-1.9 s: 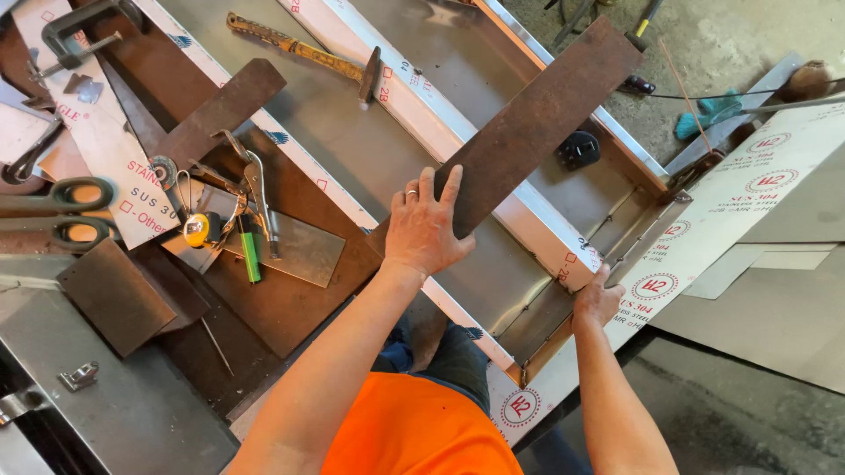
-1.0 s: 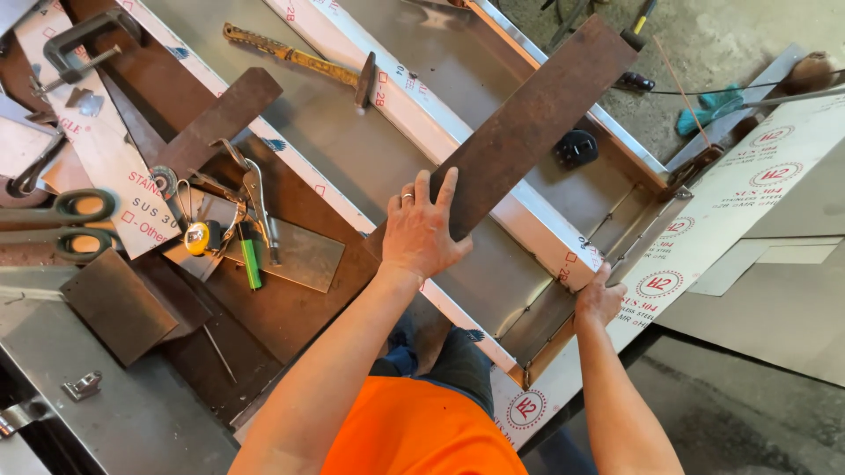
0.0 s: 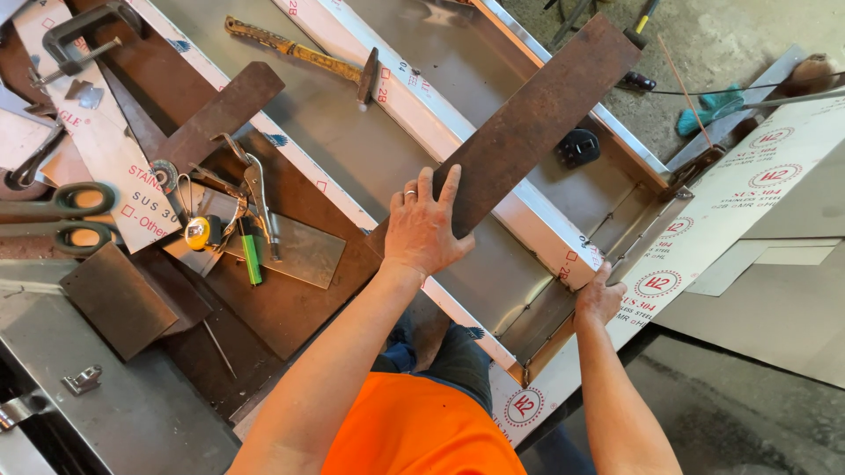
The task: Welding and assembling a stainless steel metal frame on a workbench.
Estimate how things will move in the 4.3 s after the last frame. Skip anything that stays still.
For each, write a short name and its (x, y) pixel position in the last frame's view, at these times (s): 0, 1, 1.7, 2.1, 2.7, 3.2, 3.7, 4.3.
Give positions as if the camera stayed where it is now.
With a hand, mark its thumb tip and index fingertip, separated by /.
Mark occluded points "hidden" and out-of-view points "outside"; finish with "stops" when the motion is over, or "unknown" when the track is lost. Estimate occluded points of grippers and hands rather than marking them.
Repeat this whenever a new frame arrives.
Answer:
long rusty steel bar: (511, 142) (446, 174) (529, 183) (539, 173) (533, 167) (529, 171) stops
left hand: (470, 241)/(453, 163) (605, 237)/(620, 196) (507, 250)/(487, 188) (508, 252)/(490, 184) (493, 256)/(475, 174) stops
right hand: (607, 262)/(615, 285) (554, 254)/(572, 266) (601, 291)/(609, 313) (609, 296)/(623, 324) (600, 287)/(614, 315) stops

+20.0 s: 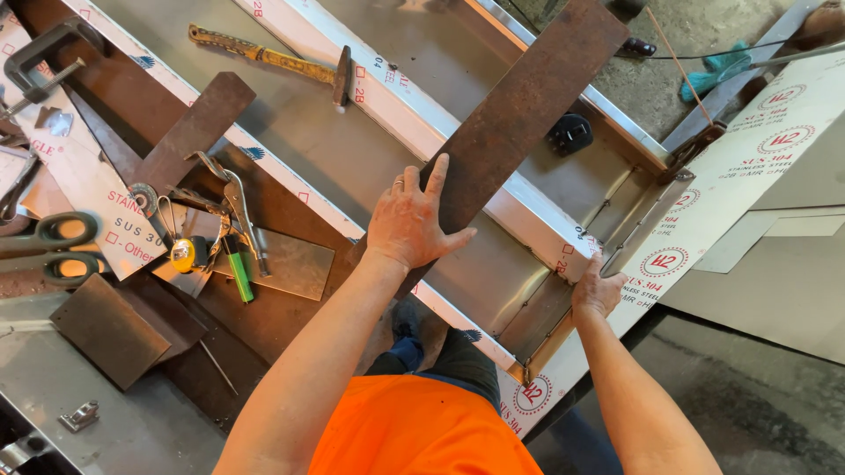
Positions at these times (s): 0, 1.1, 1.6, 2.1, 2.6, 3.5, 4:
long rusty steel bar: (496, 139) (497, 136) (495, 137) (514, 165) (535, 167) (519, 154) (496, 135)
left hand: (470, 236)/(439, 150) (469, 235)/(439, 150) (466, 237)/(437, 150) (480, 256)/(461, 171) (496, 243)/(483, 160) (479, 242)/(461, 159) (467, 236)/(436, 150)
right hand: (596, 252)/(619, 273) (595, 253)/(615, 271) (592, 252)/(613, 273) (601, 271)/(619, 295) (611, 268)/(634, 293) (595, 268)/(612, 294) (594, 253)/(619, 277)

